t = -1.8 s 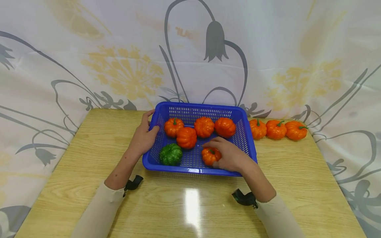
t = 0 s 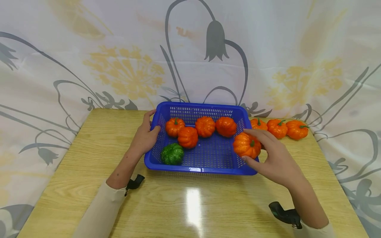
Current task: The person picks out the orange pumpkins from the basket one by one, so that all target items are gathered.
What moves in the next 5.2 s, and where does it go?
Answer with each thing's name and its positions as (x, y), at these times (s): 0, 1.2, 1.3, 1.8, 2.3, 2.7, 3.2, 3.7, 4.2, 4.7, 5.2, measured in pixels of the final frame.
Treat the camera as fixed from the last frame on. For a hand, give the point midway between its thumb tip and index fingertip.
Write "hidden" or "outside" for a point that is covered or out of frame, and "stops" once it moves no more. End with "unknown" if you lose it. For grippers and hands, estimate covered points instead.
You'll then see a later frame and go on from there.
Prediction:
orange pumpkin: (247, 145) (271, 144) (271, 145) (267, 148) stops
right hand: (244, 144) (269, 142) (269, 143) (264, 147) (263, 147) (264, 146) (268, 142) (262, 135) (252, 128) (236, 126) (228, 128)

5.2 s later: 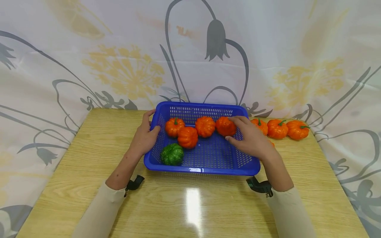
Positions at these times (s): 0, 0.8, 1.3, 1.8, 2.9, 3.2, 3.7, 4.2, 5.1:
orange pumpkin: (226, 126) (224, 131) (223, 139) (224, 143) (230, 143) (239, 143) (252, 141) (270, 143) (288, 142)
right hand: (229, 128) (224, 133) (221, 140) (221, 144) (228, 145) (236, 144) (250, 143) (267, 144) (285, 142)

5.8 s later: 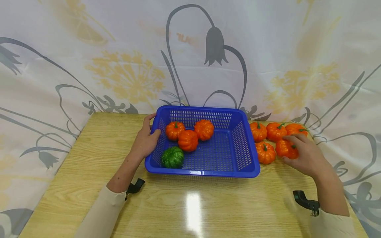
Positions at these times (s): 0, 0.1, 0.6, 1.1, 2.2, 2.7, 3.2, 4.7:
right hand: (282, 148) (282, 148) (281, 150) (281, 150) (274, 143) (255, 143) (233, 141) (189, 140)

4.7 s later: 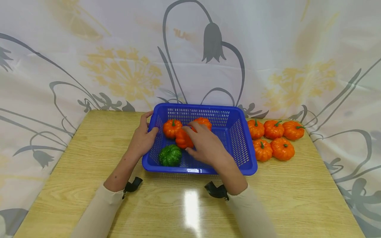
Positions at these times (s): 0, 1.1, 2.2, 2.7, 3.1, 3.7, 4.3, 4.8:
orange pumpkin: (185, 138) (190, 143) (194, 141) (204, 143) (216, 144) (239, 145) (260, 145) (277, 140)
right hand: (186, 138) (189, 145) (193, 141) (205, 144) (217, 145) (239, 145) (258, 146) (275, 141)

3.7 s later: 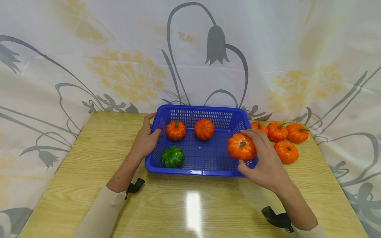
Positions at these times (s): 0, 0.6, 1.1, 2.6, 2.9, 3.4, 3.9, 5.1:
orange pumpkin: (242, 147) (263, 147) (280, 143) (313, 146) (313, 148) (311, 151) stops
right hand: (242, 147) (261, 148) (279, 143) (314, 145) (315, 147) (312, 150) (312, 151) (307, 139)

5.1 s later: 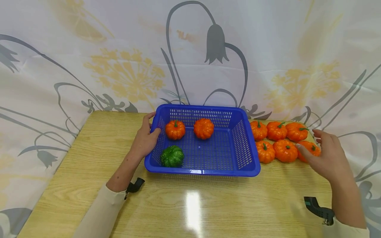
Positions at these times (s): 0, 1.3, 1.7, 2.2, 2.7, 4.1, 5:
orange pumpkin: (204, 128) (204, 128) (204, 128) (204, 128) (204, 129) (198, 146) (199, 137)
right hand: (306, 138) (247, 119) (226, 112) (211, 117) (208, 120) (194, 148) (199, 139)

